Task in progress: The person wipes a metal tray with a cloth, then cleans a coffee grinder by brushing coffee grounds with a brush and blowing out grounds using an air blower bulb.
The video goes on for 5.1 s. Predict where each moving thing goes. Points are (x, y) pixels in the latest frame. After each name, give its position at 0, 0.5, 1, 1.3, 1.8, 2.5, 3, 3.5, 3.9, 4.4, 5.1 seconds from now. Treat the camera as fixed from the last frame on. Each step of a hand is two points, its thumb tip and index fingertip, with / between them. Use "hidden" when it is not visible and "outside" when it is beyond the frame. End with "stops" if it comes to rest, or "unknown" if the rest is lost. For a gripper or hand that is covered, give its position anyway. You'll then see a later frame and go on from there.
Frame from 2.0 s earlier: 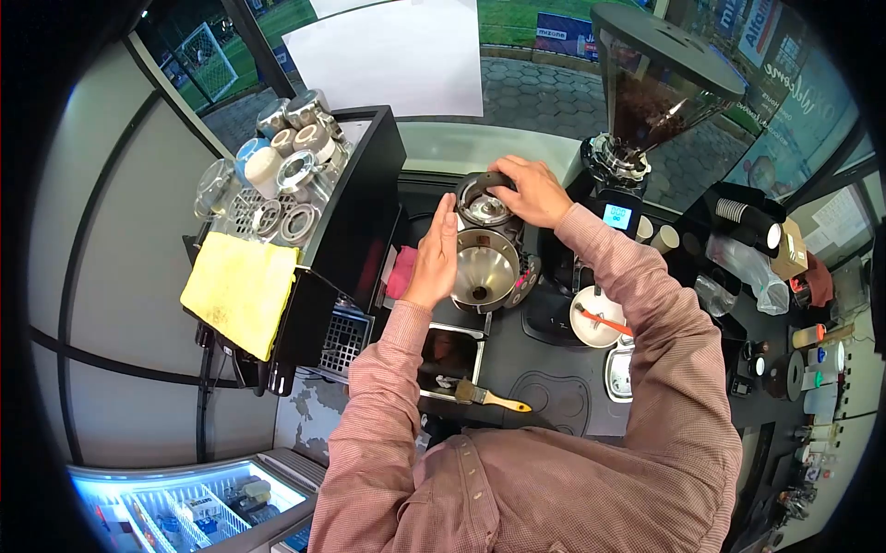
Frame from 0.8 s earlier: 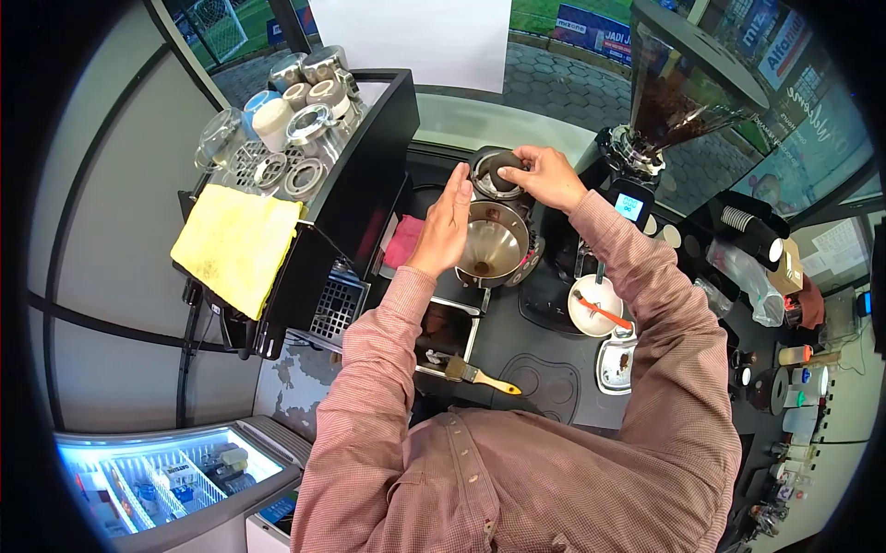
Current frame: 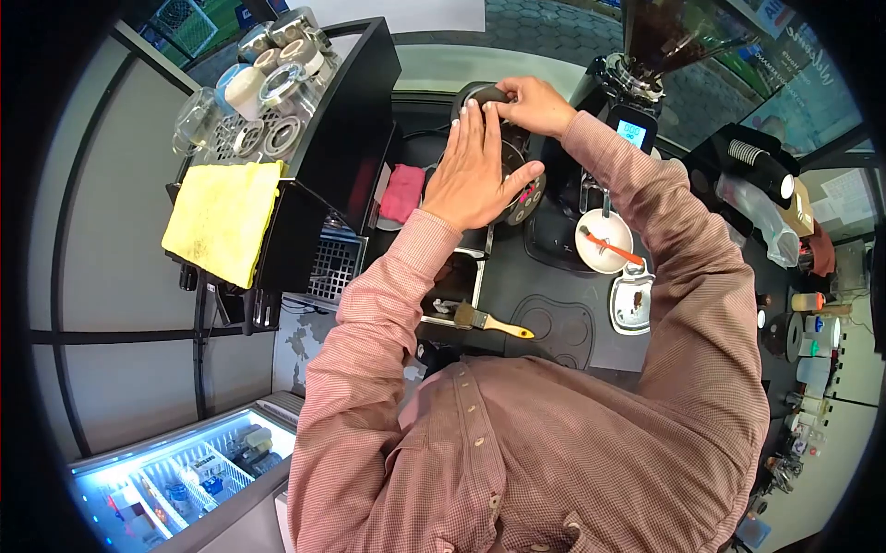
black rubber air blower bulb: (489, 98) (488, 94) (489, 91) (488, 97) (495, 96) (490, 102) (514, 97) (496, 133) (489, 133) (495, 87) (489, 100)
right hand: (489, 106)/(493, 96) (487, 103)/(496, 97) (482, 97)/(491, 85) (481, 102)/(490, 95) (486, 100)/(497, 97) (483, 109)/(499, 106) (507, 102)/(517, 86) (496, 145)/(496, 120) (494, 144)/(488, 120) (489, 96)/(499, 85) (482, 102)/(495, 104)

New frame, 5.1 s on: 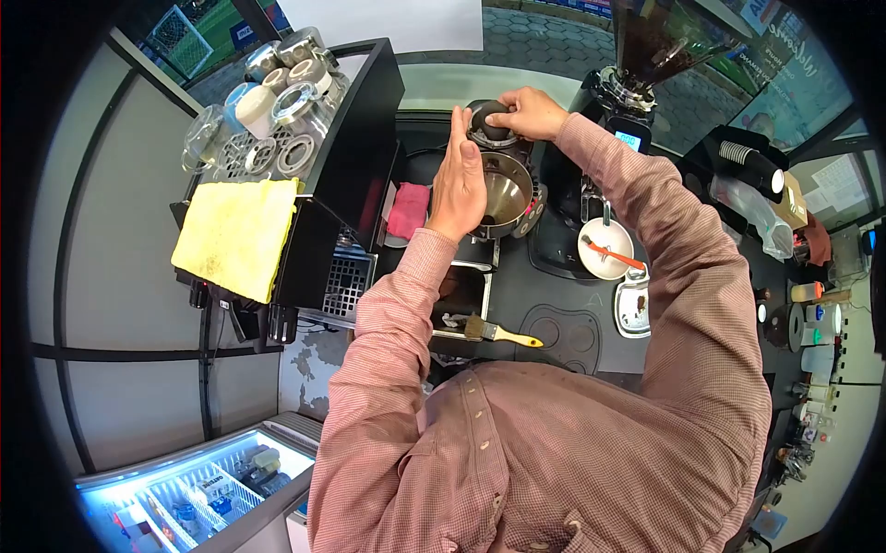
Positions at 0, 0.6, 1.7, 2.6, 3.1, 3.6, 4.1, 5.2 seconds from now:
black rubber air blower bulb: (491, 118) (507, 113) (418, 290) (396, 331) (388, 342) (388, 339) (386, 332) (382, 328)
yellow-handled brush: (500, 333) (500, 333) (506, 330) (599, 117) (503, 110) (500, 100) (480, 103) (486, 102)
right hand: (486, 120)/(498, 121) (497, 118)/(504, 110) (545, 333)/(539, 317) (662, 148)/(626, 124) (511, 120)/(507, 110) (495, 99)/(510, 98) (473, 96)/(493, 109) (476, 101)/(491, 114)

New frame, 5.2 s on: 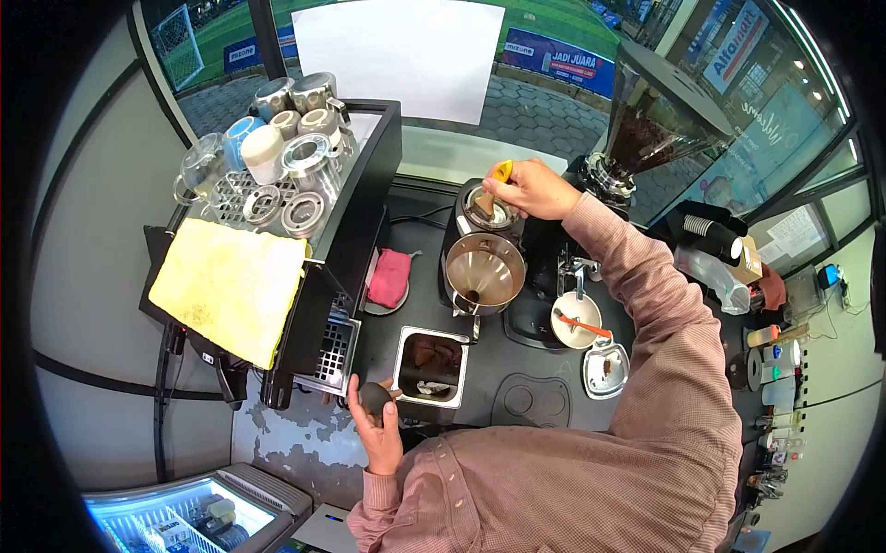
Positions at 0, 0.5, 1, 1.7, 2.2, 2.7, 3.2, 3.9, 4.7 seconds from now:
black rubber air blower bulb: (374, 397) (371, 398) (368, 397) (372, 394) (378, 390) (377, 391) (387, 397) (405, 395) (392, 401)
yellow-handled brush: (494, 187) (486, 172) (500, 189) (531, 178) (532, 199) (532, 244) (529, 250) (496, 274) (483, 272)
left hand: (388, 402)/(353, 376) (385, 404)/(350, 377) (384, 403)/(348, 377) (386, 401)/(353, 372) (391, 396)/(358, 367) (391, 396)/(355, 367) (399, 401)/(368, 371) (419, 399)/(382, 370) (407, 405)/(371, 380)
right hand: (485, 185)/(493, 197) (487, 164)/(491, 170) (502, 180)/(504, 184) (538, 165)/(537, 166) (529, 194)/(529, 190) (539, 243)/(537, 243) (529, 255)/(525, 245) (514, 284)/(502, 274) (487, 272)/(477, 262)

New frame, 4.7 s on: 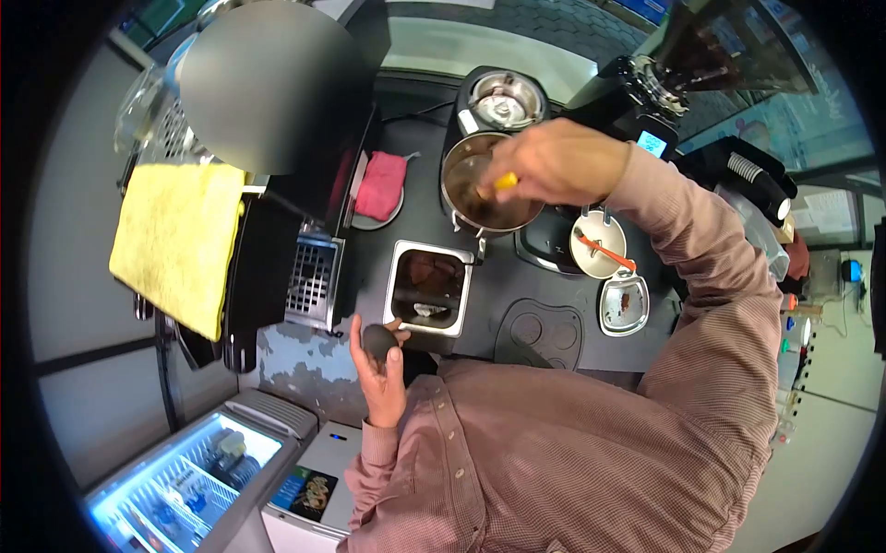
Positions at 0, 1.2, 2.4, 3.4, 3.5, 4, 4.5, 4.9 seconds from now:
black rubber air blower bulb: (378, 341) (381, 330) (373, 347) (379, 359) (381, 362) (356, 409) (342, 432) (391, 402)
yellow-handled brush: (491, 187) (472, 162) (486, 194) (499, 170) (515, 184) (550, 162) (553, 276) (543, 272)
left hand: (395, 348)/(355, 317) (396, 332)/(359, 306) (387, 345)/(349, 322) (393, 363)/(353, 333) (395, 367)/(356, 335) (369, 425)/(331, 381) (350, 447)/(325, 410) (403, 419)/(374, 380)
right hand: (498, 187)/(484, 173) (489, 165)/(495, 148) (482, 197)/(503, 194) (510, 173)/(528, 166) (521, 182)/(543, 178) (545, 197)/(554, 179) (549, 317)/(542, 310) (540, 307)/(556, 284)

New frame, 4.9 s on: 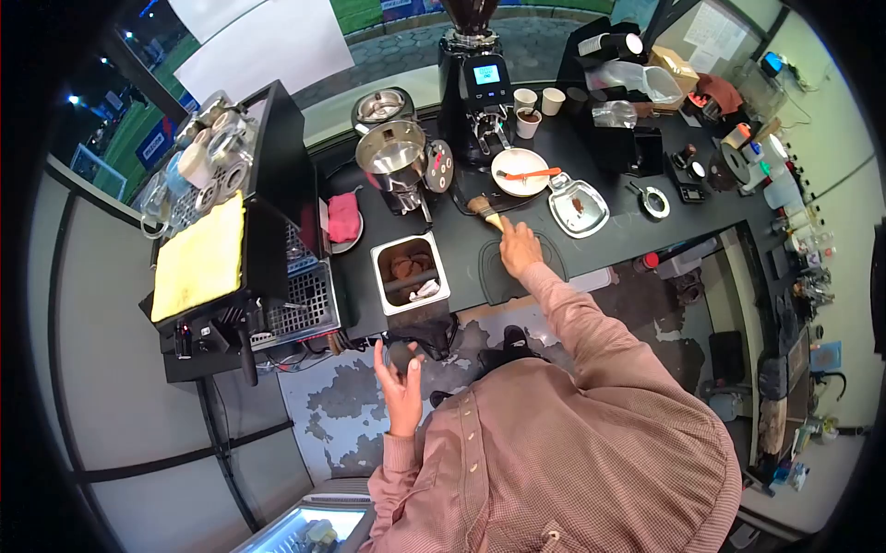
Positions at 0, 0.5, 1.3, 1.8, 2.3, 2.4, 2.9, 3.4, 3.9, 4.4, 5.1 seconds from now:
black rubber air blower bulb: (401, 355) (462, 234) stops
small steel cup: (406, 198) (406, 198) (412, 206) (410, 200) (377, 286) (370, 303) (355, 313) (372, 303) (368, 308) (380, 305) (391, 300)
left hand: (415, 362)/(380, 341) (474, 239)/(444, 218) (423, 342)/(411, 325) (385, 352)/(382, 332) (313, 321)/(332, 287) (309, 325)/(330, 288) (323, 356)/(323, 298) (306, 364)/(308, 299) (329, 378)/(307, 312) (324, 379)/(303, 306) (333, 332)/(353, 339)
right hand: (503, 242)/(504, 218) (526, 264)/(520, 235) (401, 218)/(429, 195) (391, 202)/(422, 198) (375, 310)/(389, 272) (370, 322)/(380, 282) (360, 338)/(362, 292) (364, 328)/(382, 286) (357, 338)/(375, 297) (370, 332)/(389, 293) (384, 324)/(398, 280)

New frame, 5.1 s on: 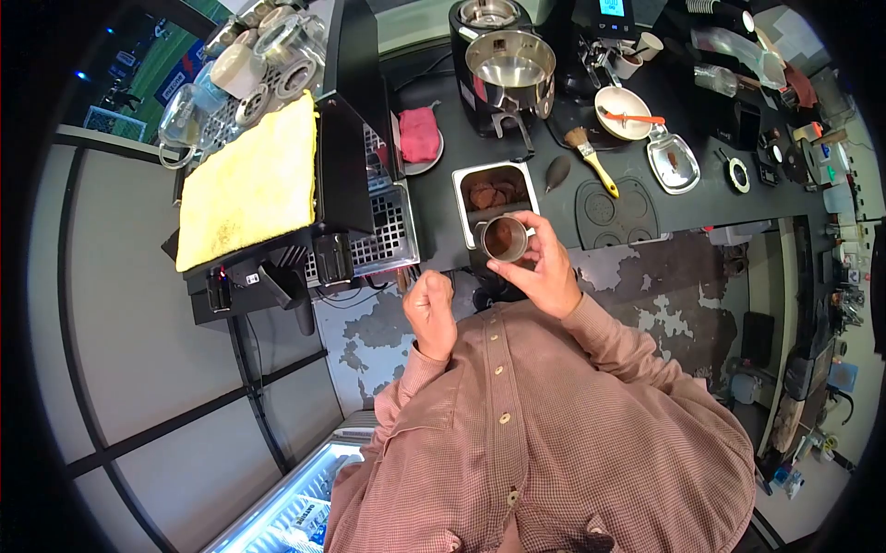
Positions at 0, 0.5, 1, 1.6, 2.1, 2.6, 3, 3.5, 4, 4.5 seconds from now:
yellow-handled brush: (592, 160) (592, 160) (592, 160) (592, 160) (592, 160) (592, 160) (594, 149) (597, 47) (510, 69) (507, 58)
small steel cup: (504, 239) (488, 243) (549, 217) (653, 181) (653, 74) (652, 77) (652, 77) hidden hidden hidden
left hand: (429, 276)/(450, 283) (468, 283)/(455, 211) (449, 255)/(465, 266) (639, 210)/(606, 163) (633, 245)/(607, 229) (596, 247)/(568, 224) (538, 224)/(530, 202) (463, 224)/(494, 216) unknown
right hand: (493, 268)/(513, 216) (476, 274)/(489, 219) (536, 239)/(557, 198) (649, 205)/(657, 161) (646, 83)/(658, 67) (625, 159)/(619, 137) (605, 163)/(596, 149) (574, 47)/(572, 28) (511, 70)/(491, 73) (511, 69)/(511, 66)

